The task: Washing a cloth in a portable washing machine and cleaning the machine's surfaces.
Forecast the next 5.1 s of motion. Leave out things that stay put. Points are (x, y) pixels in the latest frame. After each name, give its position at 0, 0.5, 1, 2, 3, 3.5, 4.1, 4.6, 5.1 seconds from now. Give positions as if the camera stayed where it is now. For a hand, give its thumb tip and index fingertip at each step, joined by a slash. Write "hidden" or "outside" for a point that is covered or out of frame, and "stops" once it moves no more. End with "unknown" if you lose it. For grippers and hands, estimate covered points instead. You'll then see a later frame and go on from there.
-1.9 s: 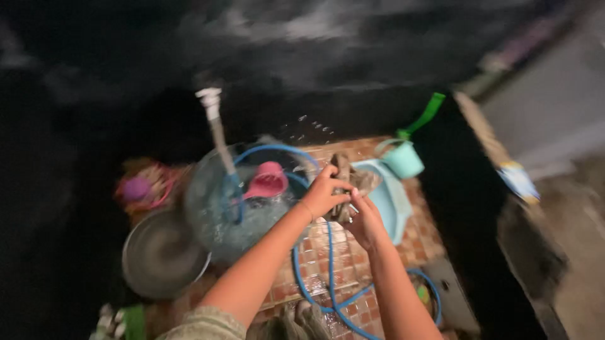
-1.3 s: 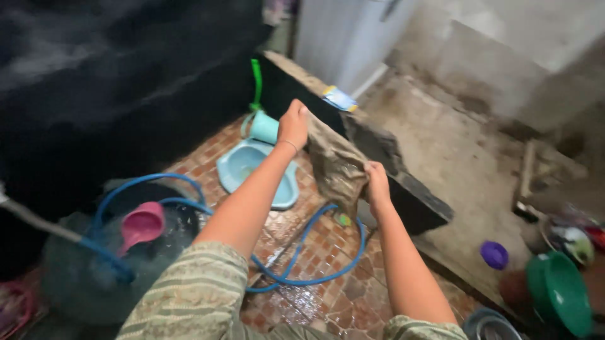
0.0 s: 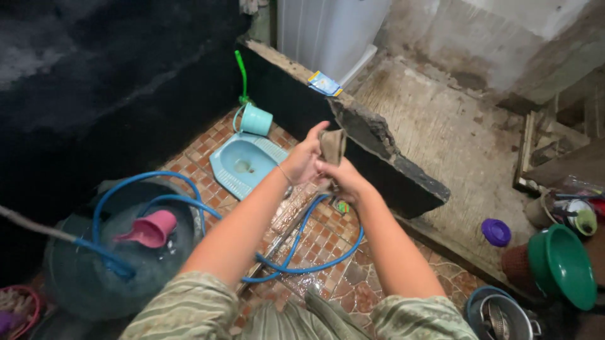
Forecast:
beige cleaning cloth: (332, 151) (309, 176) (307, 157) (428, 211) (474, 171) (542, 199) (542, 112) (542, 51) (486, 13)
left hand: (322, 147)/(326, 123) (301, 165)/(315, 164) (308, 164)/(307, 166) (462, 160)/(439, 181) (483, 140)/(479, 147) (547, 185)/(567, 174) (463, 108)/(466, 105) (531, 49)/(532, 55) outside
right hand: (319, 163)/(322, 153) (275, 199)/(292, 196) (311, 140)/(316, 143) (415, 223)/(409, 226) (466, 178)/(475, 175) (577, 187)/(555, 181) outside (557, 49)/(551, 39) (511, 4)/(502, 2)

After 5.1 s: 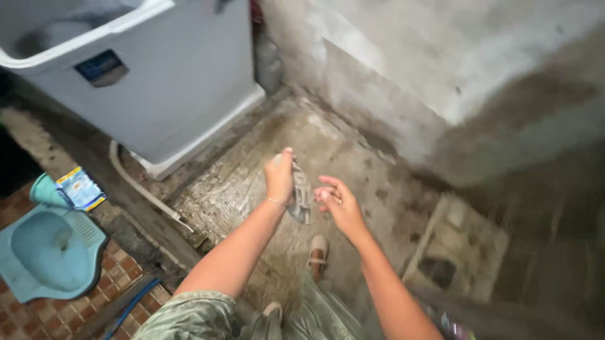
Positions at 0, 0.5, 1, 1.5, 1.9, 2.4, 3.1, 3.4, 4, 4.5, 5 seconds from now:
beige cleaning cloth: (299, 192) (323, 95) (255, 67) (155, 38) (89, 23) (110, 22) (77, 19) (94, 17) hidden hidden (65, 129)
left hand: (288, 150)/(293, 163) (319, 103)/(298, 86) (255, 81)/(248, 88) (129, 29)/(136, 37) (57, 7)/outside (124, 27)/(123, 24) outside outside/(42, 6) (16, 155)/(49, 141) (18, 172)/(42, 159) (22, 164)/(44, 151)
right hand: (324, 196)/(323, 181) (350, 75)/(350, 76) (257, 42)/(247, 34) (178, 42)/(180, 47) (111, 28)/(113, 46) outside/(92, 28) (88, 6)/(82, 22) (98, 7)/(110, 16) (90, 152)/(92, 147) (78, 147)/(74, 143) (74, 115)/(48, 104)

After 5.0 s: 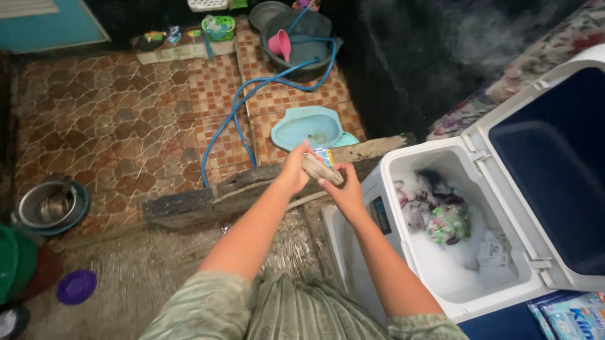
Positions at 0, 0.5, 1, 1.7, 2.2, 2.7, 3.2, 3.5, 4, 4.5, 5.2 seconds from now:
beige cleaning cloth: (321, 170) (372, 201) (386, 194) (414, 208) outside outside outside outside outside outside outside
left hand: (300, 138)/(307, 152) (354, 212)/(361, 189) (393, 191)/(394, 178) (392, 199)/(399, 160) outside outside outside outside (450, 295)/(453, 288) (454, 306)/(455, 299) outside
right hand: (318, 182)/(336, 166) (404, 191)/(392, 189) (396, 207)/(395, 194) (461, 218)/(486, 213) outside outside outside outside outside outside outside

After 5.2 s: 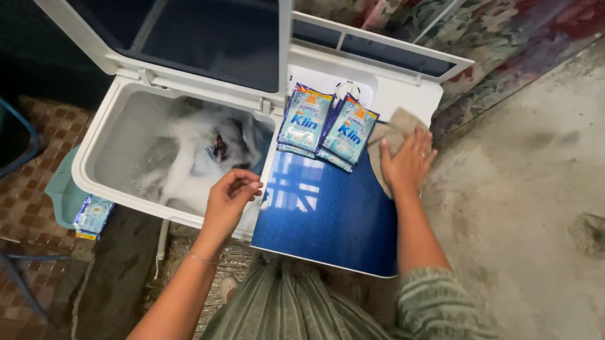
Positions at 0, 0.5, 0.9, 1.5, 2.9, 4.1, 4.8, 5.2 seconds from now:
beige cleaning cloth: (395, 146) (366, 224) (299, 204) (295, 205) (267, 211) (372, 226) (301, 230) (258, 201)
left hand: (256, 186)/(257, 181) (255, 178)/(254, 171) (294, 207)/(297, 187) (311, 234)/(316, 193) (174, 198)/(173, 188) (180, 190)/(175, 177) (134, 212)/(125, 202) (82, 285)/(71, 281)
right hand: (384, 142)/(407, 133) (341, 233)/(343, 201) (294, 215)/(297, 188) (453, 273)/(475, 268) (232, 232)/(220, 205) (348, 221)/(369, 200) (290, 250)/(268, 226) (235, 207)/(223, 190)

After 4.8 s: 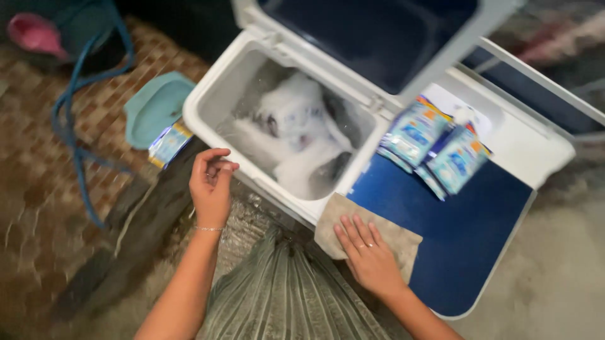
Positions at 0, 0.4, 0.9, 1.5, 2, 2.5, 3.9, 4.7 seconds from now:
beige cleaning cloth: (367, 240) (330, 195) (237, 158) (193, 94) (197, 72) (258, 66) (352, 126) (328, 183)
left hand: (227, 166)/(222, 155) (164, 217)/(157, 209) (138, 147)/(132, 138) (84, 145)/(82, 136) (86, 159)/(85, 150) (99, 133)/(100, 125) (191, 79)/(170, 52) (188, 78)/(161, 47)
right hand: (348, 255)/(337, 224) (307, 193)/(301, 172) (242, 160)/(231, 137) (193, 77)/(186, 63) (202, 77)/(198, 58) (263, 71)/(275, 63) (338, 147)/(341, 142) (304, 196)/(308, 195)

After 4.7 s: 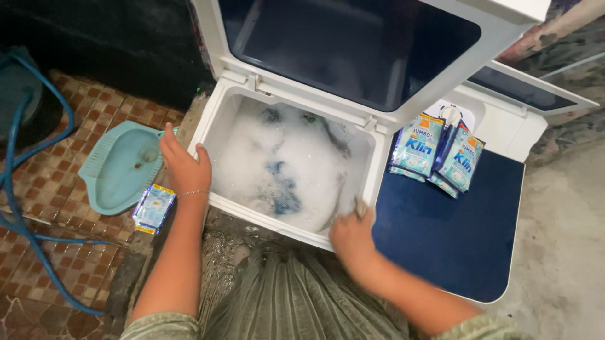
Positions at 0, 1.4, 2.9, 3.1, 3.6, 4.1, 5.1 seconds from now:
beige cleaning cloth: (360, 210) (264, 62) (254, 38) (241, 88) (228, 77) (265, 94) (346, 117)
left hand: (199, 145)/(166, 123) (205, 148)/(177, 131) (206, 146)/(172, 123) (204, 143)/(169, 121) (203, 142)/(170, 122) stops
right hand: (341, 229)/(344, 226) (271, 84)/(253, 71) (243, 56)/(218, 29) (249, 99)/(231, 82) (231, 88)/(228, 71) (279, 107)/(265, 89) (353, 130)/(354, 108)

